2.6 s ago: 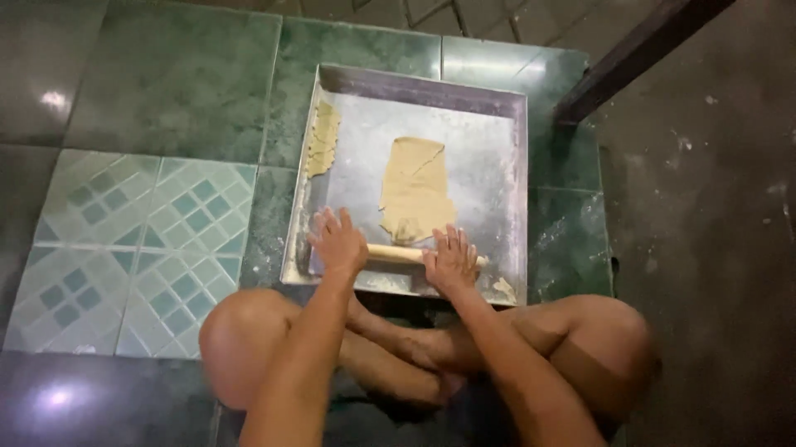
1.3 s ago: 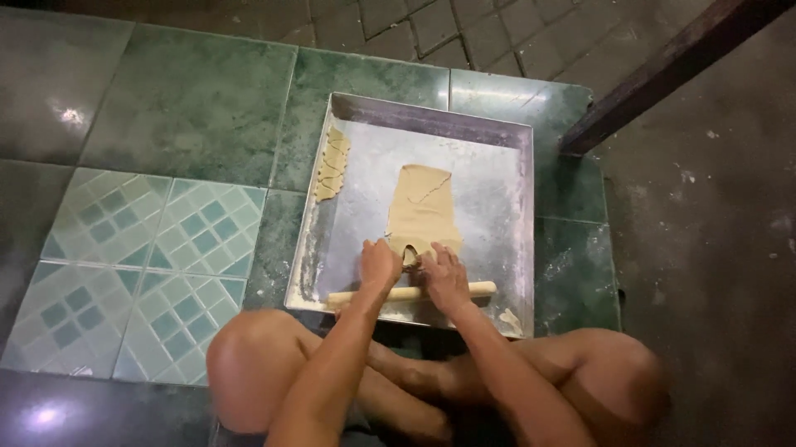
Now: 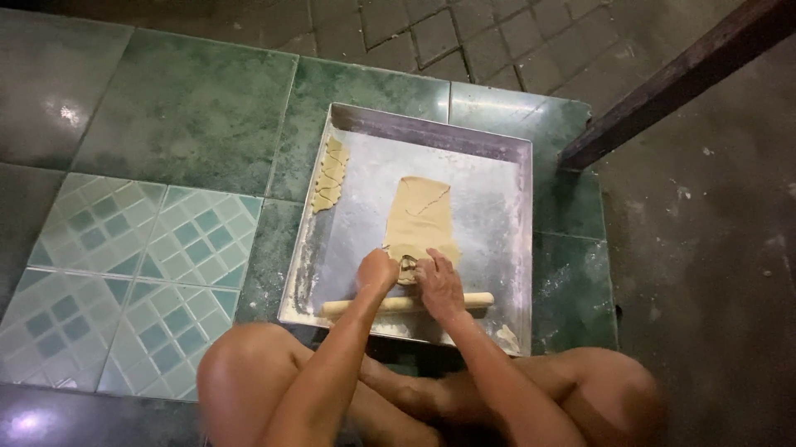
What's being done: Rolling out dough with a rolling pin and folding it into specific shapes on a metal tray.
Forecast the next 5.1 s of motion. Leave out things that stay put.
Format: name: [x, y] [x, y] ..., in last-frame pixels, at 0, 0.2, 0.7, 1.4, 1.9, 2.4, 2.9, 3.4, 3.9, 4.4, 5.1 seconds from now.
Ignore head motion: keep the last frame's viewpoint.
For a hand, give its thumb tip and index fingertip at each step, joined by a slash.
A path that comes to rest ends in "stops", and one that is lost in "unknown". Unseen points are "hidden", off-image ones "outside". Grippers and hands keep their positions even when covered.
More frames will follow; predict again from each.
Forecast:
large dough sheet: [420, 226] [423, 227] [418, 223] [412, 218] [420, 213] [423, 211] [419, 210] [422, 209] [428, 208] [420, 213] [420, 213]
small metal cookie cutter: [408, 263] [410, 267] [421, 288] hidden hidden hidden hidden hidden hidden hidden [434, 273]
small tree-shaped dough cutout: hidden hidden hidden hidden hidden hidden hidden hidden [428, 241] [395, 267] [350, 234]
left hand: [391, 265]/[385, 265] [398, 263]/[394, 265] [399, 246]/[395, 244] [391, 255]/[398, 252] [406, 258]/[399, 256] [410, 257]/[401, 253] [412, 252]/[408, 247] [416, 252]/[409, 251] [423, 238]/[417, 240] [367, 226]/[362, 220] [276, 186]/[279, 184]
right hand: [418, 273]/[420, 264] [416, 275]/[414, 259] [415, 289]/[428, 293] [428, 257]/[433, 261] [430, 252]/[434, 254] [430, 253]/[436, 253] [428, 254]/[434, 254] [428, 252]/[433, 252] [422, 243]/[421, 242] [402, 262]/[399, 259] [356, 247]/[368, 238]

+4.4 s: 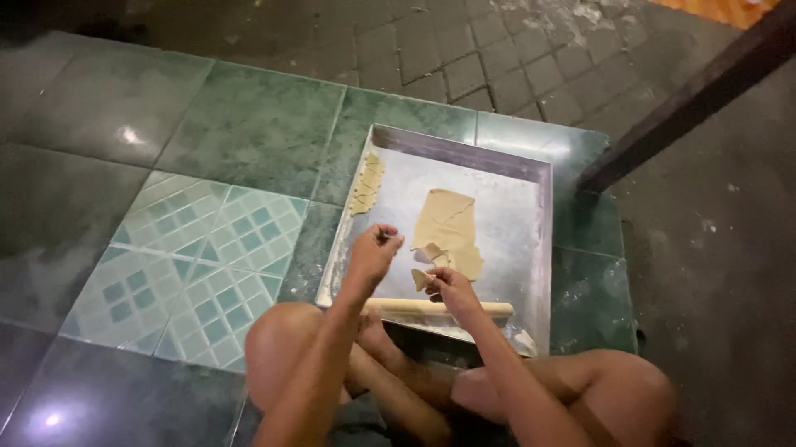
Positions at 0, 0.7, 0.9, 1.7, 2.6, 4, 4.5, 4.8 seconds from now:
small metal cookie cutter: hidden [457, 290] [457, 290] [457, 290] hidden [453, 312] [454, 307] [459, 297]
small tree-shaped dough cutout: [422, 279] [386, 250] [374, 239] [365, 222] stops
left hand: [399, 239]/[394, 233] [325, 195]/[326, 194] [319, 191]/[322, 190] [318, 191]/[321, 189] [402, 236]/[395, 235] [421, 287]/[429, 275] [407, 283]/[410, 275] [409, 269]/[408, 260]
right hand: [428, 277]/[425, 275] [385, 262]/[395, 255] [381, 249]/[381, 239] [369, 227]/[370, 222] [446, 294]/[457, 292] [448, 324]/[449, 308] [456, 313]/[460, 306] [456, 308]/[457, 307]

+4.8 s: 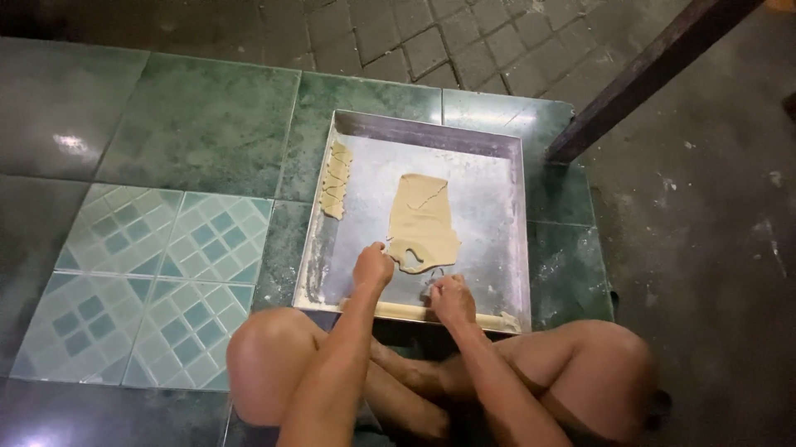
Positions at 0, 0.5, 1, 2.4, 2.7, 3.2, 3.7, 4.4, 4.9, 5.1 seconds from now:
small metal cookie cutter: [437, 279] [438, 288] [482, 271] [420, 266] [422, 268] [413, 254] [406, 252] [453, 279] [437, 277] [436, 278]
left hand: [384, 256]/[383, 248] [381, 255]/[381, 248] [381, 267]/[381, 259] [412, 271]/[413, 265] [411, 267]/[414, 270] [399, 265]/[397, 266] [384, 260]/[389, 266] [404, 274]/[395, 273] [408, 284]/[404, 280] [408, 287]/[405, 284]
right hand: [435, 290]/[436, 289] [440, 299]/[442, 297] [461, 289]/[462, 282] [424, 286]/[424, 265] [433, 288]/[423, 277] [415, 274]/[408, 260] [408, 263]/[403, 255] [461, 277]/[458, 274] [434, 291]/[432, 280] [434, 294]/[432, 283]

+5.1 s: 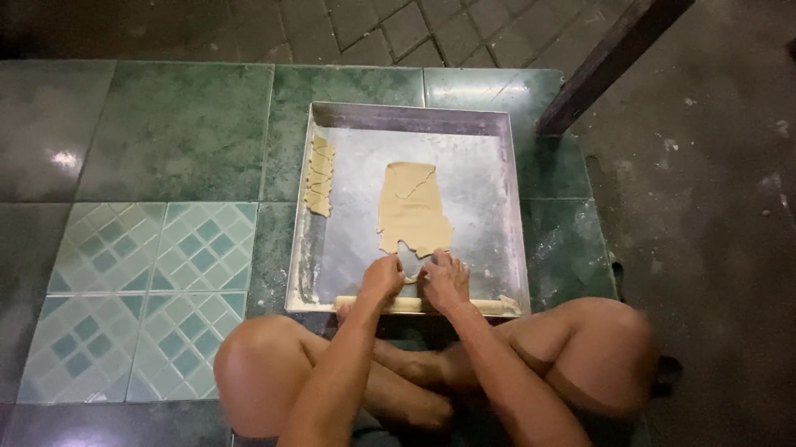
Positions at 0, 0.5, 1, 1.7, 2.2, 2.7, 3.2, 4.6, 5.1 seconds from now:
wooden rolling pin: [420, 305] [420, 305] [420, 305] [420, 305] [420, 305] [415, 306] [422, 302] [428, 248] [429, 240]
small metal cookie cutter: [427, 267] [431, 268] [445, 274] [470, 269] [482, 275] [493, 280] [493, 280] hidden hidden
thin dough scrap: [410, 278] [394, 242] [393, 242] [390, 239] [393, 236] [393, 236] [393, 236] hidden hidden
left hand: [401, 276]/[397, 273] [394, 245]/[388, 238] [386, 251]/[387, 249] [381, 250]/[381, 253] [370, 244]/[369, 249] [360, 258]/[355, 261] [365, 278]/[356, 282] [366, 229]/[367, 227] [366, 212]/[366, 208]
right hand: [427, 282]/[425, 271] [425, 274]/[426, 268] [438, 284]/[441, 280] [471, 277]/[468, 276] [465, 266]/[464, 256] [428, 307]/[434, 305] [420, 306]/[431, 301] [452, 228]/[466, 223] [454, 204]/[463, 207]

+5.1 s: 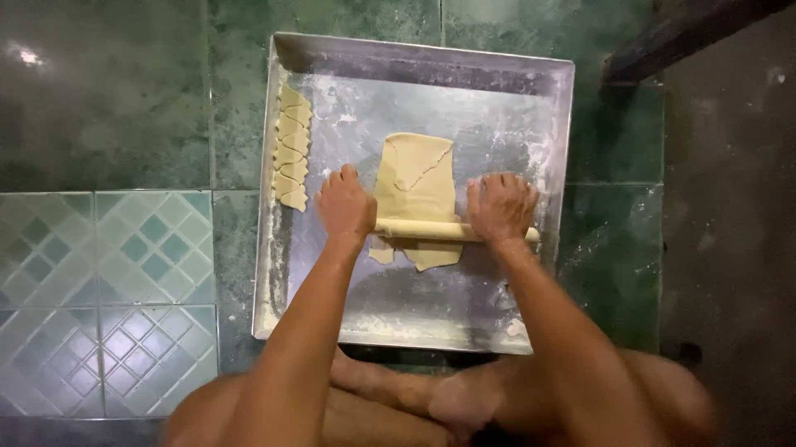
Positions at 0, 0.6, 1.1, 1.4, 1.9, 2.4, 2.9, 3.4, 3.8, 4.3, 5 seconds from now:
wooden rolling pin: [435, 231] [430, 250] [425, 255] [425, 256] [434, 228] [434, 226] [433, 227] [431, 221] [436, 232] [441, 220] [441, 221]
left hand: [355, 188]/[355, 181] [368, 224]/[358, 209] [367, 239]/[359, 226] [369, 240]/[354, 226] [372, 184]/[355, 162] [372, 186]/[357, 167] [371, 173]/[354, 163] [372, 168]/[351, 157] [374, 194]/[348, 178] [372, 199]/[363, 179] [380, 208]/[369, 185]
right hand: [473, 184]/[485, 186] [465, 226]/[483, 204] [468, 235]/[483, 220] [468, 237]/[483, 220] [476, 178]/[495, 162] [469, 185]/[482, 174] [438, 212]/[457, 198] [451, 194]/[458, 172] [456, 210]/[459, 183] [460, 189]/[468, 183] [452, 198]/[469, 180]

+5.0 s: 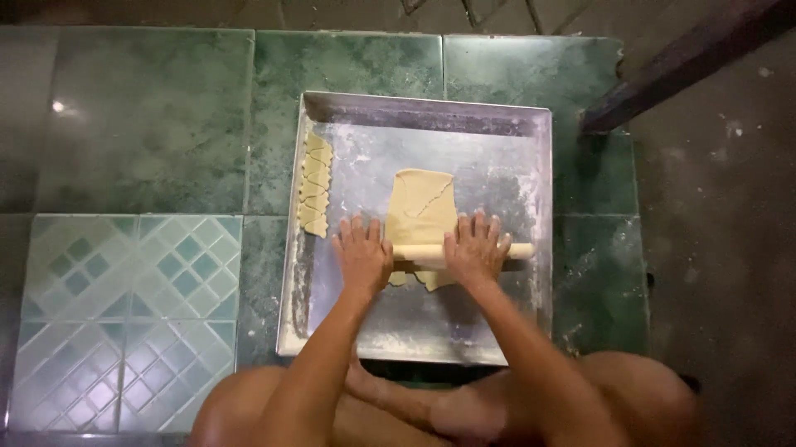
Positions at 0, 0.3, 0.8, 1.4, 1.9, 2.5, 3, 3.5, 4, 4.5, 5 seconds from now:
wooden rolling pin: [439, 252] [436, 272] [437, 288] [441, 297] [444, 274] [445, 287] [445, 293] [444, 285] [444, 282] [441, 281] [441, 266]
left hand: [385, 242]/[376, 222] [387, 271]/[374, 253] [389, 273]/[374, 252] [381, 271]/[377, 246] [386, 234]/[376, 211] [394, 260]/[379, 240] [395, 282]/[382, 258] [392, 277]/[371, 248] [399, 273]/[380, 241] [400, 264]/[376, 244] [406, 252]/[388, 232]
right hand: [449, 233]/[464, 217] [452, 274]/[468, 254] [447, 268]/[457, 249] [448, 276]/[456, 250] [447, 242]/[462, 219] [440, 266]/[452, 245] [441, 285]/[450, 263] [442, 265]/[452, 245] [443, 258]/[455, 237] [444, 260]/[453, 239] [428, 258]/[443, 233]

